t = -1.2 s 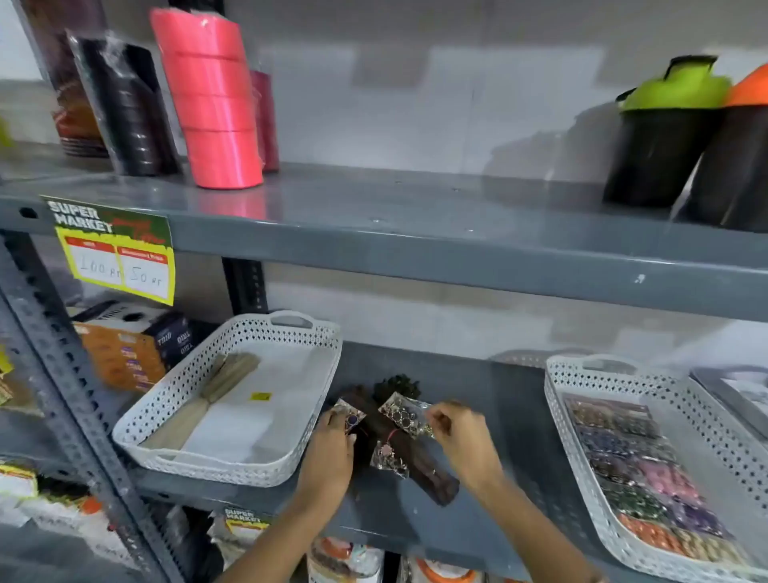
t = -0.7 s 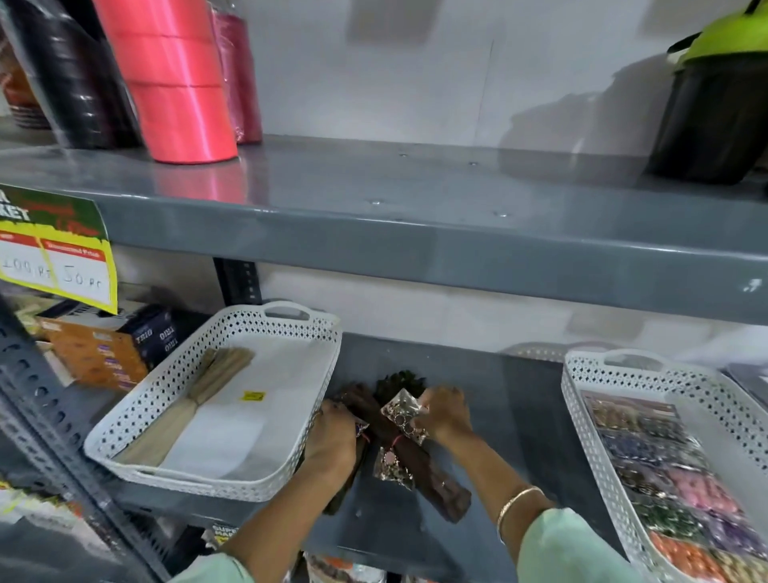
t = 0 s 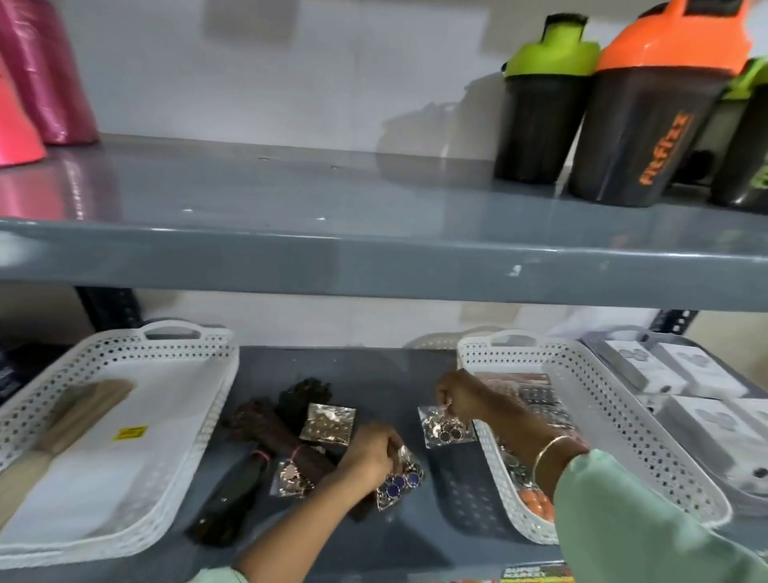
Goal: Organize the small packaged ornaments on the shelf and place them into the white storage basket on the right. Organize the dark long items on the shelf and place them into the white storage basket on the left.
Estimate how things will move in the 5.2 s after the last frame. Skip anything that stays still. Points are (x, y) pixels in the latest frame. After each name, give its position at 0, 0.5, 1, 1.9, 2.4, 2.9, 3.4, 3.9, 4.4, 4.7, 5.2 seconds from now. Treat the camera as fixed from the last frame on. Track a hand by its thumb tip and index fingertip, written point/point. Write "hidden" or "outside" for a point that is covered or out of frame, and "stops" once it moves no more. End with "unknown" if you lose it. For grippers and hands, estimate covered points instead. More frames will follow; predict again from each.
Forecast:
packet of blue stone ornaments: (400, 480) (404, 486) (401, 484) (401, 484) (401, 484) (401, 484) (401, 484) (401, 484) (409, 486) (408, 489) (527, 443)
packet of pink ornaments: (292, 478) (292, 478) (300, 488) (368, 423) (396, 434) stops
packet of gold ornaments: (328, 423) (328, 423) (319, 426) (463, 471) (458, 488) (447, 486) (447, 486) (447, 486) (462, 489) (472, 492) (599, 436)
bundle of dark brown zippers: (298, 453) (298, 453) (298, 453) (298, 453) (298, 453) (303, 462) (297, 410) (297, 461) (296, 445) stops
bundle of dark green zippers: (253, 465) (253, 465) (253, 465) (253, 465) (253, 465) (249, 462) (235, 454) (245, 454) (236, 453) stops
left hand: (382, 450)/(397, 460) (390, 458)/(387, 435) (284, 466)/(276, 469) (354, 424)/(362, 425) (384, 421)/(380, 407) (248, 442)/(255, 440) (212, 464)/(223, 460) (243, 454)/(240, 430) (384, 461)/(376, 447) (390, 474)/(395, 471) (508, 424)/(503, 411)
right hand: (448, 402)/(440, 412) (431, 394)/(425, 390) (336, 417)/(337, 415) (464, 438)/(454, 433) (467, 445)/(450, 427) (294, 435)/(299, 432) (280, 380)/(290, 387) (307, 426)/(317, 436) (452, 453)/(443, 434) (451, 460)/(443, 447) (576, 416)/(566, 405)

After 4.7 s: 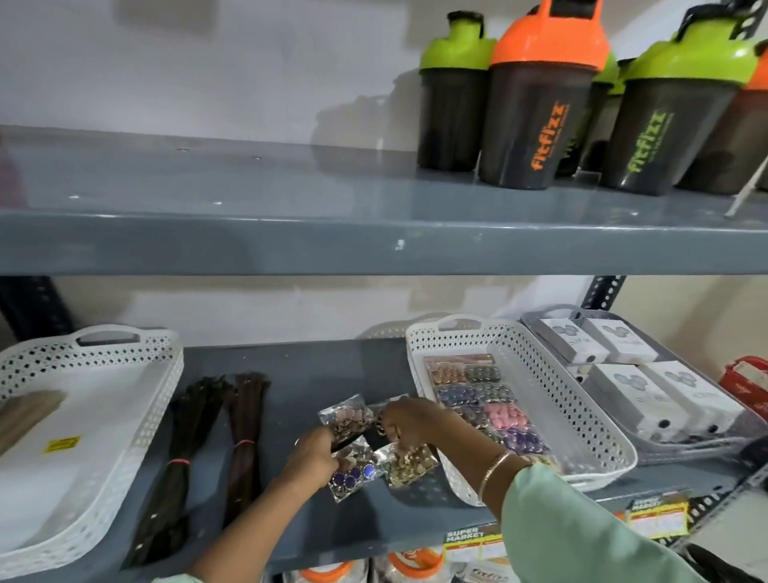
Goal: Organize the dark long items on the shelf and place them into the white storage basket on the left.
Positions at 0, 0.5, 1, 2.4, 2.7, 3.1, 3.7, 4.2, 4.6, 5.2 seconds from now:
packet of blue stone ornaments: (354, 469) (462, 415) (482, 440) (476, 438) (476, 438) (476, 438) (476, 438) (476, 438) hidden hidden
packet of dark metallic ring ornaments: (383, 416) (383, 416) (383, 416) (506, 388) (505, 407) (500, 402) (500, 402) (500, 402) hidden hidden
packet of pink ornaments: (347, 420) (347, 420) (347, 420) (461, 390) (464, 407) (460, 405) (460, 405) (460, 405) hidden hidden
packet of gold ornaments: (410, 464) (524, 403) (533, 440) (523, 437) (523, 437) (523, 437) (523, 437) (523, 437) hidden hidden
bundle of dark brown zippers: (245, 445) (245, 445) (245, 445) (245, 445) (245, 445) (245, 445) (242, 454) (230, 435) (102, 395) (106, 469)
bundle of dark green zippers: (179, 465) (179, 465) (179, 465) (179, 465) (179, 465) (179, 465) (196, 470) (194, 442) (57, 406) (72, 468)
left hand: (341, 459)/(345, 456) (449, 401)/(445, 390) (464, 410)/(462, 405) (431, 368)/(443, 373) (434, 379)/(435, 360) (419, 368)/(425, 365) (175, 438)/(179, 435) (196, 407)/(197, 390) (59, 383)/(69, 363) (70, 441)/(88, 443)
right hand: (398, 440)/(393, 429) (510, 389)/(502, 380) (522, 419)/(517, 414) (515, 371)/(506, 372) (508, 390)/(502, 387) (467, 345)/(451, 348) (229, 439)/(247, 429) (223, 397)/(224, 380) (104, 366)/(98, 358) (108, 442)/(121, 434)

